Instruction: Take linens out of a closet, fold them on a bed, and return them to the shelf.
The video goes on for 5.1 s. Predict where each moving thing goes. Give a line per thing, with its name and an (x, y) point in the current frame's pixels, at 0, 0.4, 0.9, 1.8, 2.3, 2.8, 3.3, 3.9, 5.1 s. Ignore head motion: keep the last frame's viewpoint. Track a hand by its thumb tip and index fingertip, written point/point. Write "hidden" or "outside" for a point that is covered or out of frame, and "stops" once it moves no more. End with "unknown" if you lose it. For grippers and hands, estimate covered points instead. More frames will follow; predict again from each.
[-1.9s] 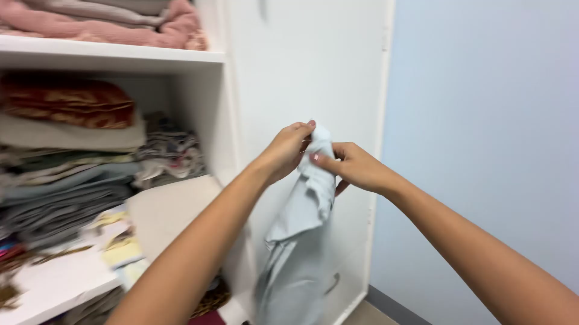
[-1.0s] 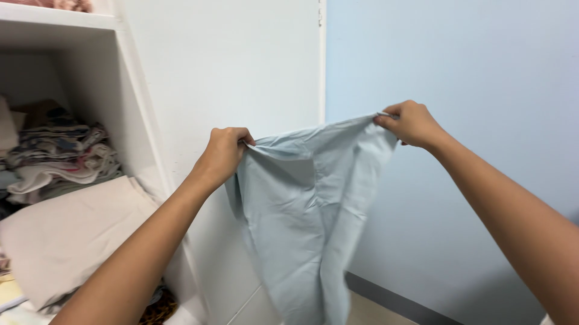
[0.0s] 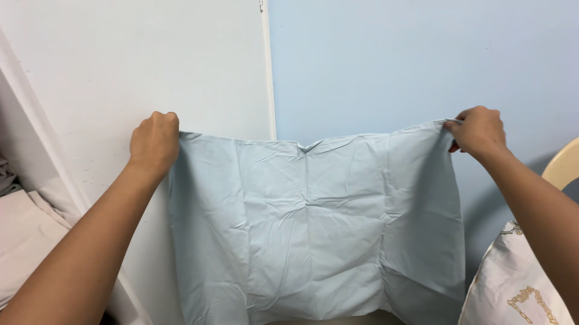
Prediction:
light blue pillowcase with handprints: (312, 226) (314, 230) (289, 240) (303, 208) (296, 237) (342, 135) outside outside hidden
left hand: (163, 134)/(166, 137) (182, 132)/(183, 136) (223, 147)/(223, 144) (260, 147)/(256, 146) (246, 210)/(243, 191) (243, 98)/(253, 88) outside outside outside
right hand: (448, 124)/(453, 129) (448, 142)/(447, 152) (347, 133)/(336, 131) (350, 111)/(353, 115) (353, 116)/(345, 123) outside/(450, 19) outside unknown

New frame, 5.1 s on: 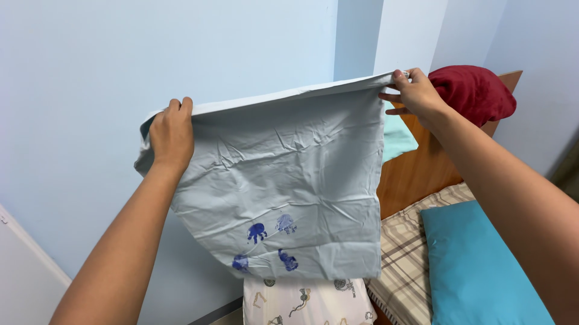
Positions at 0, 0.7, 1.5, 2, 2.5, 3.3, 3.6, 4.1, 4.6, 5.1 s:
light blue pillowcase with handprints: (280, 181) (288, 193) (300, 230) (298, 221) (289, 259) (343, 226) (363, 229) (335, 199) (305, 226) (315, 211)
left hand: (179, 121)/(185, 110) (167, 155)/(168, 146) (193, 186)/(193, 193) (173, 164)/(192, 168) (214, 197)/(264, 200) (285, 217)/(281, 226) (291, 217)/(285, 217) (225, 177)/(212, 169) (206, 193)/(197, 188) (209, 201)/(204, 200)
right hand: (397, 70)/(394, 79) (398, 80)/(394, 88) (378, 127)/(378, 135) (405, 133)/(388, 146) (317, 216)/(313, 219) (372, 134)/(358, 137) (413, 119)/(398, 120) (430, 155)/(428, 143) (394, 169)/(399, 168) (399, 149)/(397, 153)

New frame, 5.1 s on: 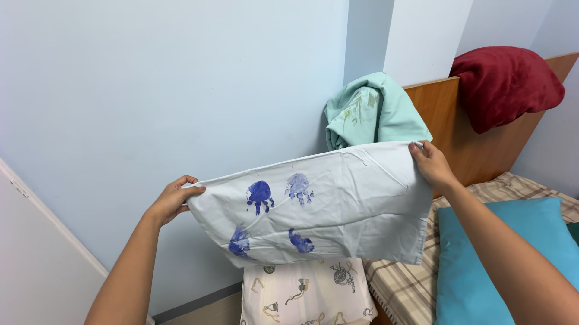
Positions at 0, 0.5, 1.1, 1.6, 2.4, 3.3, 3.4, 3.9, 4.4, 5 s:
light blue pillowcase with handprints: (312, 206) (321, 220) (324, 190) (383, 197) (481, 199) outside outside outside outside outside
left hand: (205, 189)/(202, 187) (226, 174)/(231, 184) (220, 173)/(249, 176) (312, 214)/(321, 209) (356, 141)/(369, 142) (496, 163)/(518, 170) (500, 151)/(532, 165) (495, 180)/(504, 188) (530, 184)/(535, 190) (498, 171)/(507, 168)
right hand: (411, 144)/(410, 148) (409, 153)/(398, 162) (432, 139)/(417, 146) (405, 135)/(392, 144) outside outside outside outside outside outside

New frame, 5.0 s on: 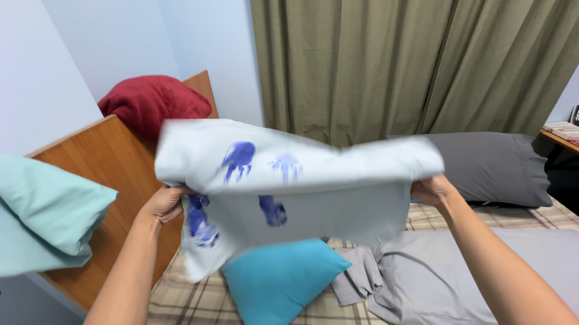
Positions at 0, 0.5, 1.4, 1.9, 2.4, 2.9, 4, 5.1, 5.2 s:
light blue pillowcase with handprints: (299, 185) (301, 200) (304, 208) (310, 207) (287, 185) (288, 195) (284, 234) (293, 240) (309, 229)
left hand: (195, 191)/(200, 185) (199, 191)/(206, 178) (183, 200)/(199, 183) (204, 210)/(210, 213) (160, 173)/(163, 173) (144, 175)/(149, 180) (246, 205)/(233, 197) (300, 212)/(303, 223) (306, 196)/(313, 208)
right hand: (396, 174)/(387, 161) (407, 156)/(401, 149) (404, 158)/(395, 157) (401, 154)/(398, 146) (399, 147)/(400, 141) (403, 136)/(417, 133) (341, 221)/(357, 216) (309, 252)/(296, 261) (320, 236)/(305, 238)

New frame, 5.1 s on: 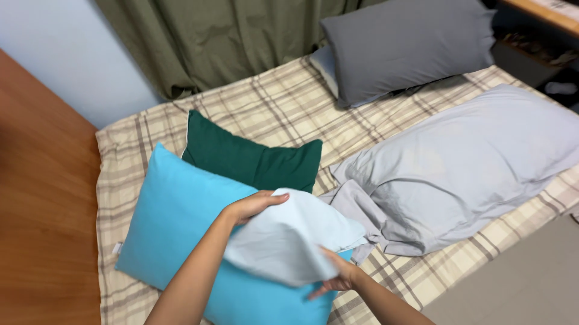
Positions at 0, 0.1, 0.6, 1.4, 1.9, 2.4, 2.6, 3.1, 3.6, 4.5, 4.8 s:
light blue pillowcase with handprints: (289, 237) (315, 220) (339, 162) (388, 122) (362, 199) (454, 148) (521, 191) outside outside hidden hidden
left hand: (290, 200)/(292, 205) (297, 179)/(305, 185) (307, 131)/(313, 112) (345, 126)/(309, 36) (336, 133)/(347, 142) (391, 146)/(400, 127) (450, 156)/(466, 147) outside outside unknown
right hand: (318, 241)/(300, 255) (332, 220)/(307, 226) (401, 150)/(375, 133) (464, 102)/(452, 53) (441, 122)/(406, 124) (481, 167)/(482, 146) (565, 210)/outside outside unknown

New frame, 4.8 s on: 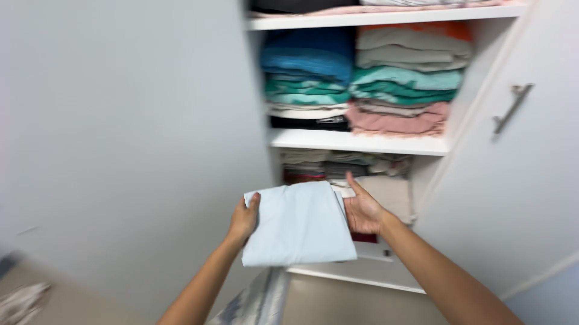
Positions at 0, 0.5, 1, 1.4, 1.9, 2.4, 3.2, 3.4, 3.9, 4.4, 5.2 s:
light blue pillowcase with handprints: (297, 224) (335, 188) (336, 179) (338, 178) (338, 181) (337, 185) (336, 198) (339, 199) (350, 176) (349, 185) (340, 193)
folded khaki cloth: hidden hidden (303, 134) (303, 134) (303, 134) (303, 134) (303, 134) (303, 134) (307, 128) (305, 110) (309, 122)
left hand: (256, 190)/(253, 196) (312, 167)/(300, 169) (314, 163)/(305, 158) (318, 167)/(306, 160) (318, 169)/(313, 166) (316, 173)/(312, 166) (322, 179)/(325, 169) (330, 176)/(331, 165) (314, 144)/(309, 122) (291, 114)/(287, 109) (306, 132)/(307, 129)
right hand: (348, 173)/(316, 205) (360, 170)/(366, 164) (347, 173)/(355, 177) (353, 171)/(356, 170) (355, 177)/(360, 174) (351, 188)/(355, 179) (364, 166)/(350, 175) (348, 189)/(348, 180) (364, 169)/(365, 165) (363, 168)/(359, 175) (341, 178)/(344, 169)

